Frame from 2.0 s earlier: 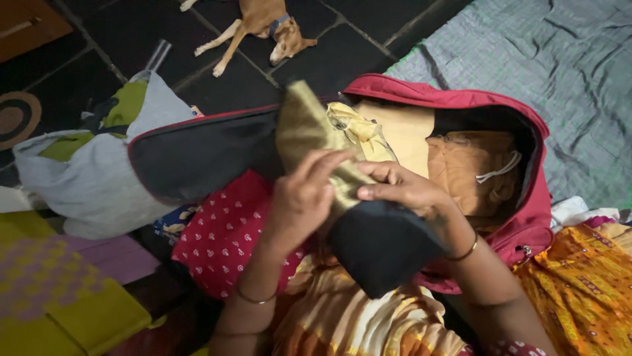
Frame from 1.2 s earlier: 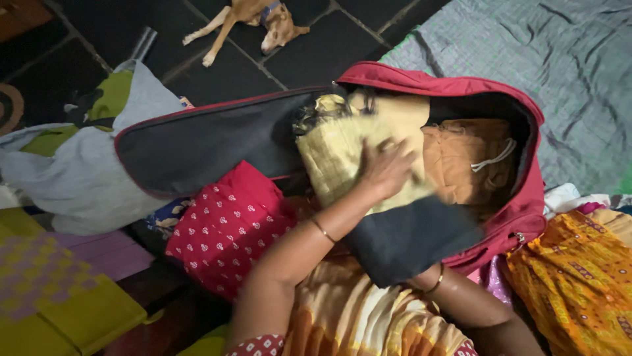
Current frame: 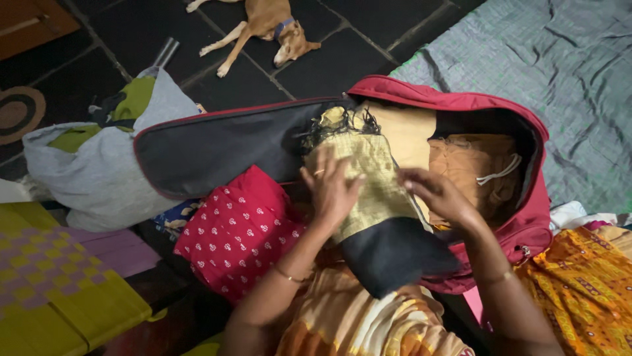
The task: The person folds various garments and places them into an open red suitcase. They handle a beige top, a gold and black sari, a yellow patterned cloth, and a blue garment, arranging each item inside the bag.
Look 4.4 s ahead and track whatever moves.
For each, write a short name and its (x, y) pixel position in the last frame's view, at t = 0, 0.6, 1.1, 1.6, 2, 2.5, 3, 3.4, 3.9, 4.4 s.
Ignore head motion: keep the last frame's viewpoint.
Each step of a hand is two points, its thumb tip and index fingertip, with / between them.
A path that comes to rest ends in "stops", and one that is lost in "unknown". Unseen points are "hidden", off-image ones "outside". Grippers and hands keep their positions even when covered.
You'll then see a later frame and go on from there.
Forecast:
gold and black sari: (373, 203) (368, 203) (379, 201) (374, 198) (392, 197) (408, 113) (380, 199) (383, 193) (382, 180) (401, 121)
left hand: (361, 179)/(347, 156) (333, 188)/(328, 177) (324, 176)/(335, 170) (327, 191)/(347, 180) (331, 195)/(364, 187) (331, 106)/(335, 82) (336, 212)/(340, 196) (340, 211)/(344, 205) (341, 192)/(348, 185) (332, 133)/(330, 109)
right hand: (405, 189)/(398, 180) (374, 185)/(384, 177) (400, 172)/(395, 165) (414, 172)/(400, 161) (457, 190)/(433, 162) (457, 132)/(459, 93) (426, 233)/(417, 215) (426, 229)/(424, 220) (422, 204)/(420, 176) (446, 206)/(435, 184)

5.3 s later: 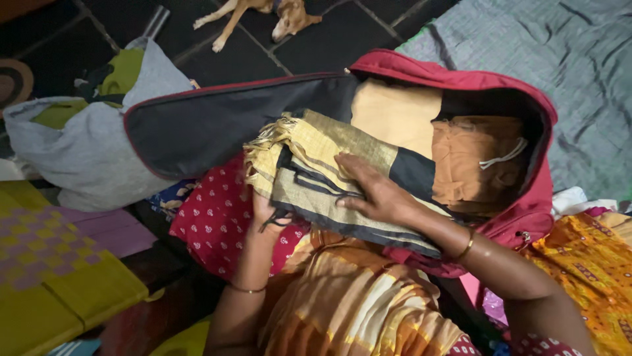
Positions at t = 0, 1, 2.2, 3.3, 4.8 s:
gold and black sari: (348, 180) (355, 166) (467, 164) (479, 157) (480, 156)
left hand: (263, 167)/(286, 156) (282, 171)/(307, 156) (435, 181)/(433, 154) (472, 252)/(476, 249) (454, 217)/(455, 217)
right hand: (341, 204)/(339, 156) (371, 207)/(353, 159) (504, 146)/(508, 146) (484, 134)/(499, 116) (478, 154)/(488, 124)

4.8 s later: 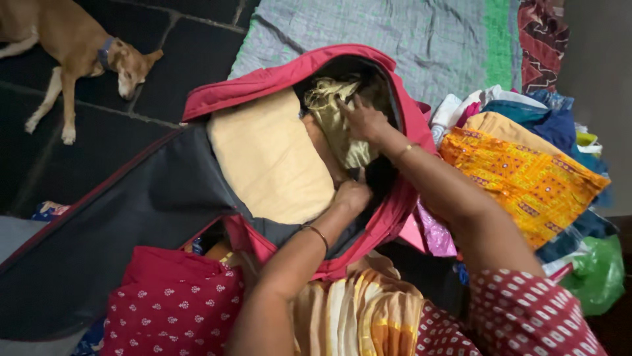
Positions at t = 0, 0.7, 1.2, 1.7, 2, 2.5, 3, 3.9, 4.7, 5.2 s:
gold and black sari: (354, 133) (349, 144) (342, 141) stops
yellow patterned cloth: (521, 183) (521, 183) (521, 183) (495, 201) (495, 205) (494, 199) (359, 107) (215, 223) (183, 199) (210, 239)
left hand: (365, 196)/(367, 193) (359, 208)/(356, 207) (319, 186)/(319, 171) (310, 187)/(309, 174) (309, 188)/(310, 176) (310, 185)/(309, 174) (266, 159)/(292, 156) (197, 177)/(230, 160) (178, 161)/(203, 148) (105, 172)/(110, 167)
right hand: (347, 136)/(340, 107) (325, 139)/(322, 121) (406, 160)/(413, 144) (524, 202)/(574, 195) (524, 203)/(579, 204) (525, 190)/(536, 176) (356, 121)/(364, 102) (223, 177)/(202, 142) (264, 218)/(233, 212) (302, 301)/(269, 295)

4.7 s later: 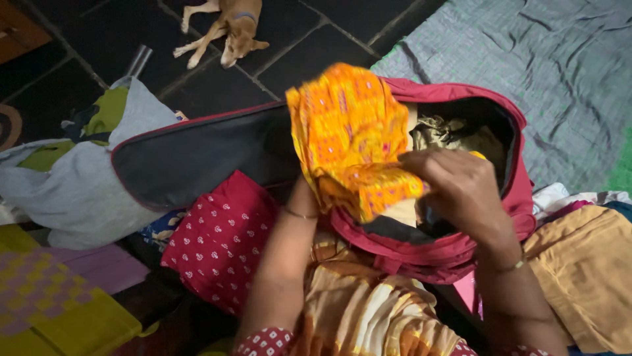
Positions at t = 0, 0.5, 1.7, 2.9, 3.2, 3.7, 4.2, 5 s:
yellow patterned cloth: (351, 140) (348, 185) (359, 188) (361, 172) (339, 181) (345, 180) (339, 186) (372, 235)
left hand: (316, 114)/(338, 113) (258, 98)/(260, 96) (383, 160)/(367, 134) (398, 257)/(408, 260) (391, 262)/(398, 265) (393, 258)/(402, 258) (360, 266)/(371, 254) (353, 270)/(367, 260)
right hand: (421, 185)/(405, 167) (405, 275)/(378, 255) (402, 219)/(423, 162) (381, 103)/(383, 86) (333, 149)/(341, 127) (423, 256)/(399, 197) (425, 244)/(393, 226) (488, 342)/(451, 312)

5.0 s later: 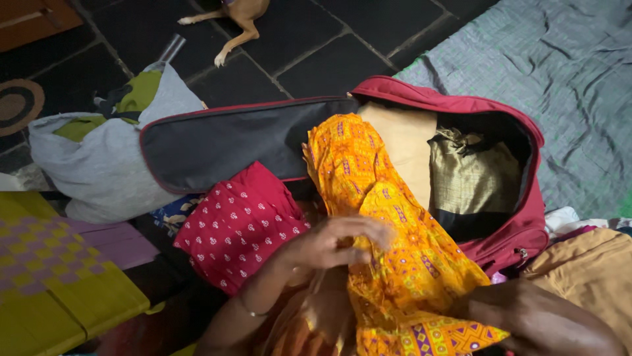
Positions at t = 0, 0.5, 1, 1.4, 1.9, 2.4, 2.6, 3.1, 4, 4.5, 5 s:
yellow patterned cloth: (390, 232) (371, 173) (353, 175) (392, 140) (454, 141) (419, 153) (410, 164) (404, 168) (402, 155) stops
left hand: (371, 261)/(384, 254) (346, 200)/(360, 200) (340, 190)/(354, 189) (347, 131)/(359, 115) (409, 79)/(400, 26) (382, 190)/(392, 184) (375, 209)/(373, 208) (388, 207)/(383, 200) (380, 174)/(379, 170) (388, 197)/(389, 197) (380, 186)/(371, 194)
right hand: (497, 344)/(461, 313) (399, 132)/(395, 110) (382, 225)/(382, 174) (427, 153)/(425, 126) (491, 102)/(490, 82) (443, 200)/(431, 184) (422, 223)/(411, 206) (429, 142)/(428, 131) (413, 112)/(418, 105) (383, 141)/(388, 120) (359, 158)/(360, 135)

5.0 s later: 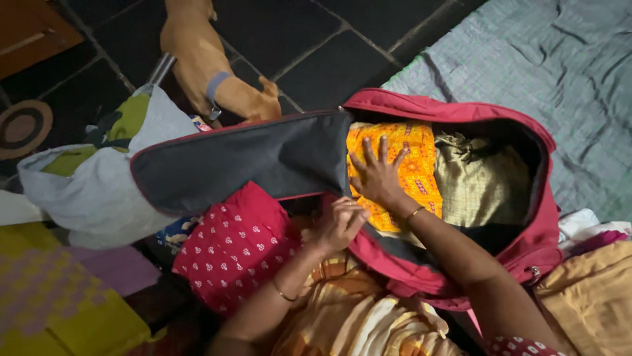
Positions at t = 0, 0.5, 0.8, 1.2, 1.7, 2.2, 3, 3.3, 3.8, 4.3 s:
left hand: (369, 213)/(362, 220) (391, 196)/(379, 206) (408, 179)/(403, 166) (393, 185)/(401, 146) (391, 185)/(399, 147) (378, 198)/(389, 152) (380, 199)/(390, 155) stops
right hand: (351, 179)/(352, 154) (352, 173)/(349, 154) (363, 208)/(353, 190) (355, 224)/(349, 202) (362, 226)/(357, 216) (387, 187)/(409, 157) (390, 187)/(408, 162) (405, 198)/(412, 202) outside outside

